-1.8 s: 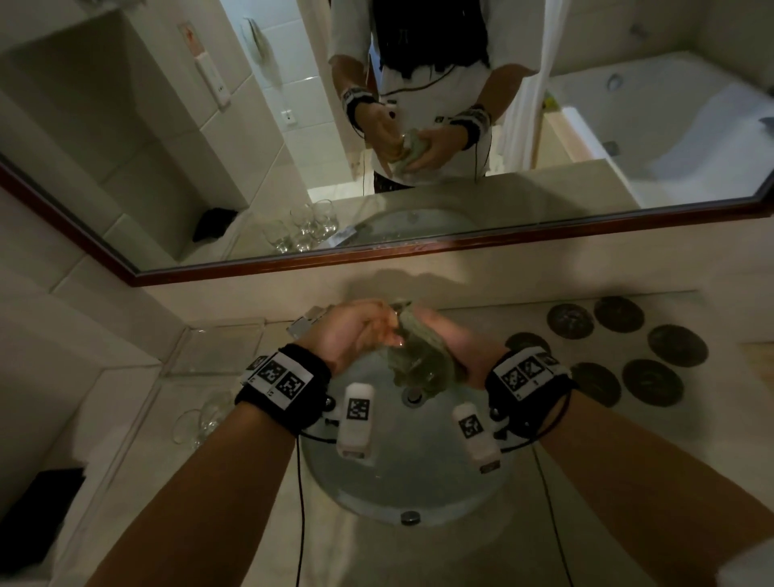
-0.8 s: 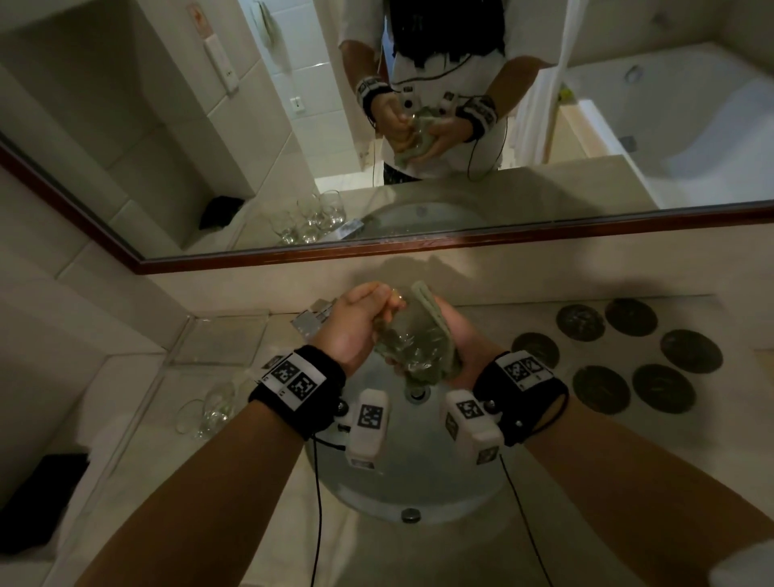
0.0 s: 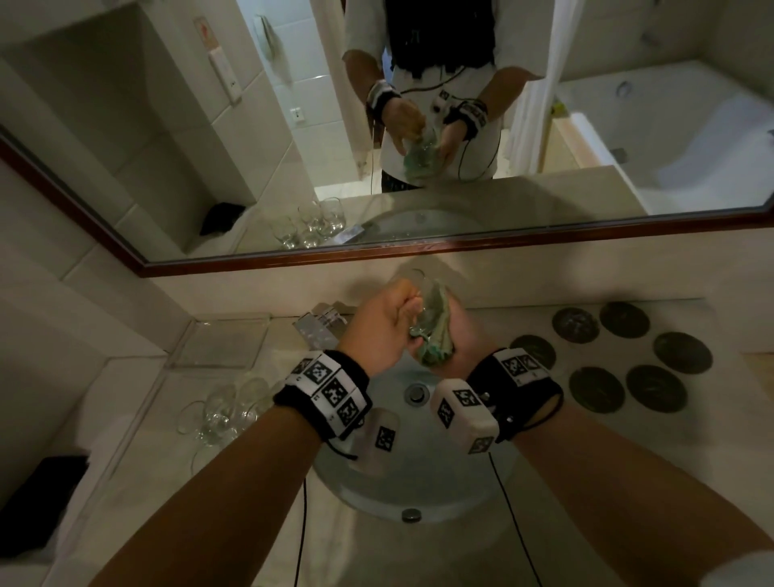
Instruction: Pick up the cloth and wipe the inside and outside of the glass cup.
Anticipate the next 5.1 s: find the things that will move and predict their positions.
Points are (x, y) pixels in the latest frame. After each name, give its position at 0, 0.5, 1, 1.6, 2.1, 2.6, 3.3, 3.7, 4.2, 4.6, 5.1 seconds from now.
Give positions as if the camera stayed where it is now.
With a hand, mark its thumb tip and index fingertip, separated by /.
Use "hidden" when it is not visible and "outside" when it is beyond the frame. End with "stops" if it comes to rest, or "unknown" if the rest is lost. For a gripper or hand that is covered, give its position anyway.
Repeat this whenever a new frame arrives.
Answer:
green cloth: (437, 329) (437, 345) (433, 347) (449, 318) (442, 303) (418, 311) (407, 316) (410, 319) (420, 327) (424, 326) (406, 322)
clear glass cup: (423, 310) (421, 323) (410, 314) (383, 306) (402, 325) (402, 319) (390, 317) (388, 333) (403, 331) (408, 325) (391, 330)
left hand: (416, 296)/(414, 314) (415, 304)/(410, 322) (411, 312)/(404, 288) (409, 321)/(373, 272) (418, 357)/(399, 306) (417, 354)/(399, 300) (406, 338)/(395, 292) (394, 319)/(403, 323) (387, 324)/(389, 310) (398, 344)/(390, 300) (379, 312)/(395, 334)
right hand: (428, 282)/(405, 298) (425, 293)/(405, 313) (420, 305)/(396, 322) (467, 277)/(424, 300) (453, 289)/(444, 287) (420, 307)/(407, 299) (395, 304)/(377, 286) (395, 334)/(386, 274) (413, 336)/(396, 300) (413, 316)/(399, 300) (399, 352)/(393, 287)

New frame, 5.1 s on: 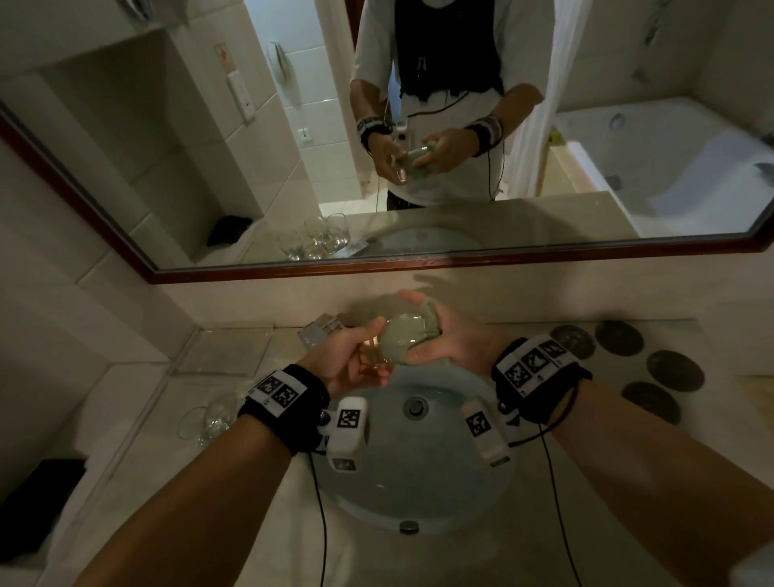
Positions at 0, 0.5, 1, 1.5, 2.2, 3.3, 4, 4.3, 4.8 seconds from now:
green cloth: (411, 330) (415, 343) (417, 338) (360, 356) (281, 353) (232, 390) (248, 403) (217, 398) (168, 390)
clear glass cup: (397, 338) (397, 348) (402, 345) (344, 370) (266, 364) (168, 461) (181, 464) stops
left hand: (386, 320)/(400, 342) (389, 341)/(390, 330) (394, 344)/(396, 343) (331, 338)/(352, 374) (285, 393)/(283, 349) (186, 478)/(168, 444) (196, 481)/(175, 445) (156, 445)/(150, 420) (162, 405)/(161, 393)
right hand: (404, 358)/(399, 297) (404, 355)/(403, 317) (409, 350)/(399, 311) (358, 384)/(346, 335) (262, 345)/(265, 334) (231, 367)/(239, 351) (243, 380)/(253, 364) (229, 373)/(220, 373) (163, 388)/(157, 377)

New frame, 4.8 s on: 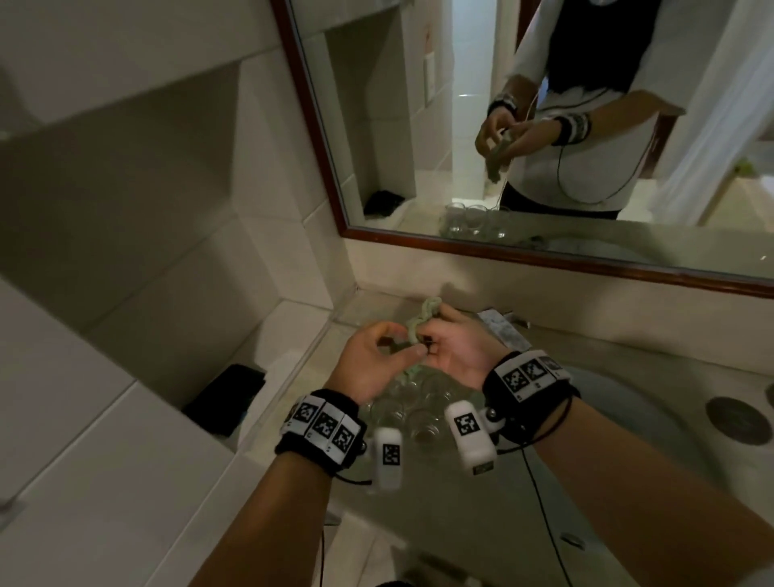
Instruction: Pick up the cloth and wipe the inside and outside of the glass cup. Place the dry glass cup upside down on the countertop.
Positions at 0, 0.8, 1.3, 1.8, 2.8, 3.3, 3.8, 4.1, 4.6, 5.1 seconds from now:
green cloth: (422, 333) (376, 302) (379, 321) (381, 331) (379, 321) stops
clear glass cup: (437, 391) (437, 391) (437, 391) (437, 391) (437, 391) (437, 391) (437, 391) (435, 390) (476, 397) (530, 428)
left hand: (421, 345)/(409, 334) (340, 274)/(350, 276) (345, 300)/(342, 284) (348, 310)/(356, 303) (357, 316)/(361, 309) (397, 375)/(393, 357) (427, 418)/(411, 388) (426, 433)/(411, 394) (435, 447)/(424, 395) (438, 445)/(424, 405)
right hand: (418, 330)/(416, 318) (396, 291)/(407, 264) (404, 292)/(414, 280) (406, 312)/(404, 298) (414, 317)/(417, 311) (451, 378)/(449, 356) (444, 413)/(443, 362) (438, 410)/(433, 368) (459, 413)/(479, 377) (510, 438)/(542, 407)

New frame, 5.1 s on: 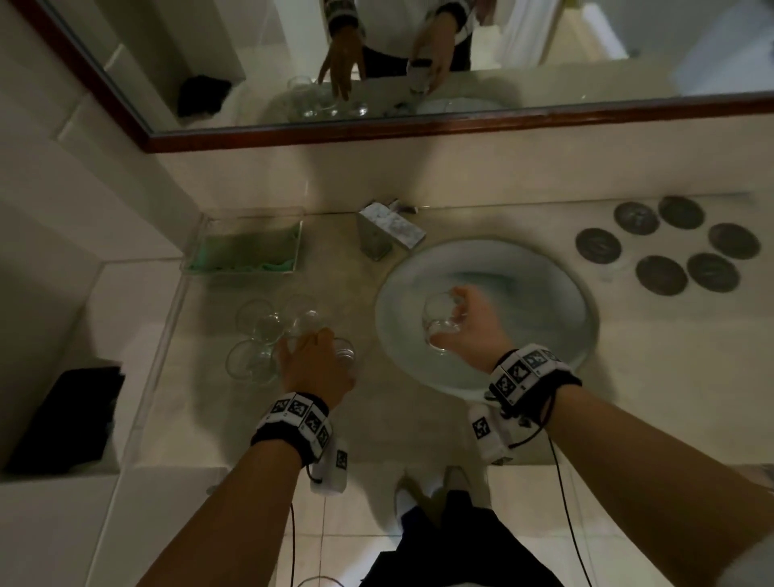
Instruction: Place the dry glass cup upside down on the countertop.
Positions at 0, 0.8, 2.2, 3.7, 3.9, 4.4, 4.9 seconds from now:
clear glass cup: (443, 320) (529, 277) (741, 202) (695, 201) stops
clear glass cup: (337, 355) (435, 286) (670, 202) (648, 210) stops
left hand: (358, 369)/(332, 334) (451, 301)/(426, 248) (713, 185)/(673, 192) (683, 216)/(653, 176) (684, 188)/(655, 168) (565, 185)/(545, 173) (299, 306)/(283, 284)
right hand: (426, 336)/(449, 294) (505, 282)/(542, 230) (759, 206)/(765, 202) (698, 209)/(705, 168) (706, 184)/(712, 145) (592, 171)/(585, 129) (352, 281)/(337, 241)

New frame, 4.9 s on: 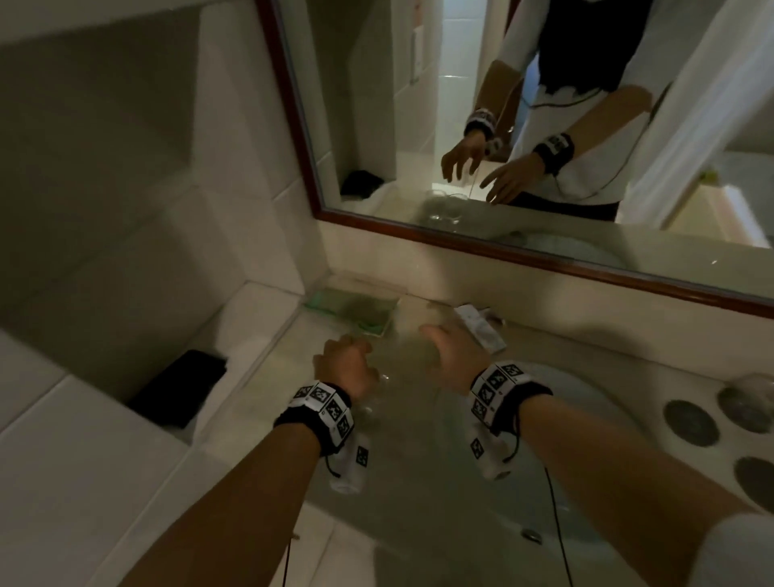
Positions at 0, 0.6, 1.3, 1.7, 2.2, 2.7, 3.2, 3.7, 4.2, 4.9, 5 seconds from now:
clear glass cup: (413, 373) (368, 376) (398, 388) (406, 390) (429, 375) (647, 384) outside outside outside outside outside
clear glass cup: (361, 409) (361, 409) (360, 409) (360, 409) (382, 393) (549, 381) outside outside (732, 424) (722, 420) (724, 420)
left hand: (381, 368)/(373, 345) (336, 395)/(329, 376) (361, 437)/(359, 379) (359, 431)/(360, 387) (387, 423)/(379, 374) (569, 400)/(548, 345) outside outside (749, 433)/(705, 397) (726, 428)/(715, 400) (727, 429)/(717, 401)
right hand: (430, 363)/(428, 326) (374, 399)/(374, 347) (394, 408)/(404, 362) (403, 412)/(412, 365) (418, 397)/(434, 349) (595, 393)/(633, 344) outside outside outside outside outside

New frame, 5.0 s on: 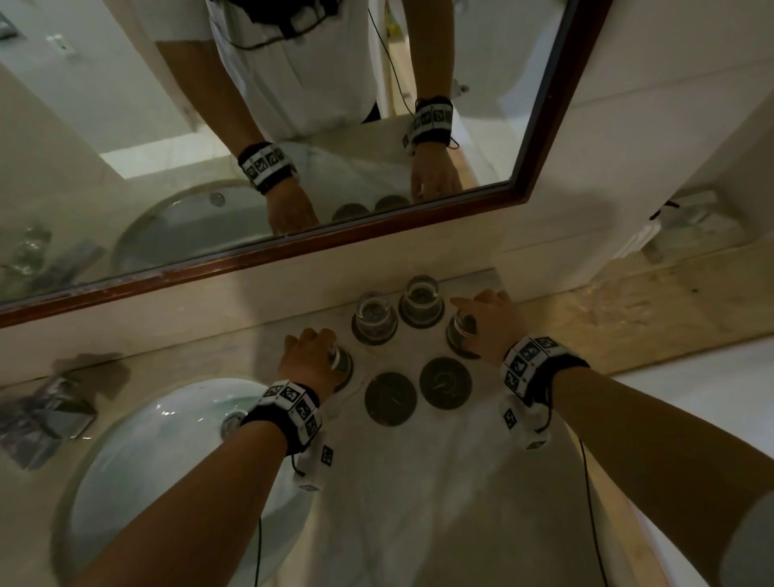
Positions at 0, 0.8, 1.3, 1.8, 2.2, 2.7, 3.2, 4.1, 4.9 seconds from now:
clear glass cup: outside outside outside outside outside outside outside outside (365, 378)
clear glass cup: outside outside outside outside outside outside outside (21, 482) (460, 352)
left hand: (339, 370)/(333, 341) (342, 367)/(321, 329) (185, 397)/(165, 368) outside outside outside outside outside (380, 408)/(347, 377)
right hand: (461, 337)/(455, 296) (455, 339)/(463, 289) (300, 343)/(292, 292) outside outside outside outside outside (445, 387)/(455, 354)

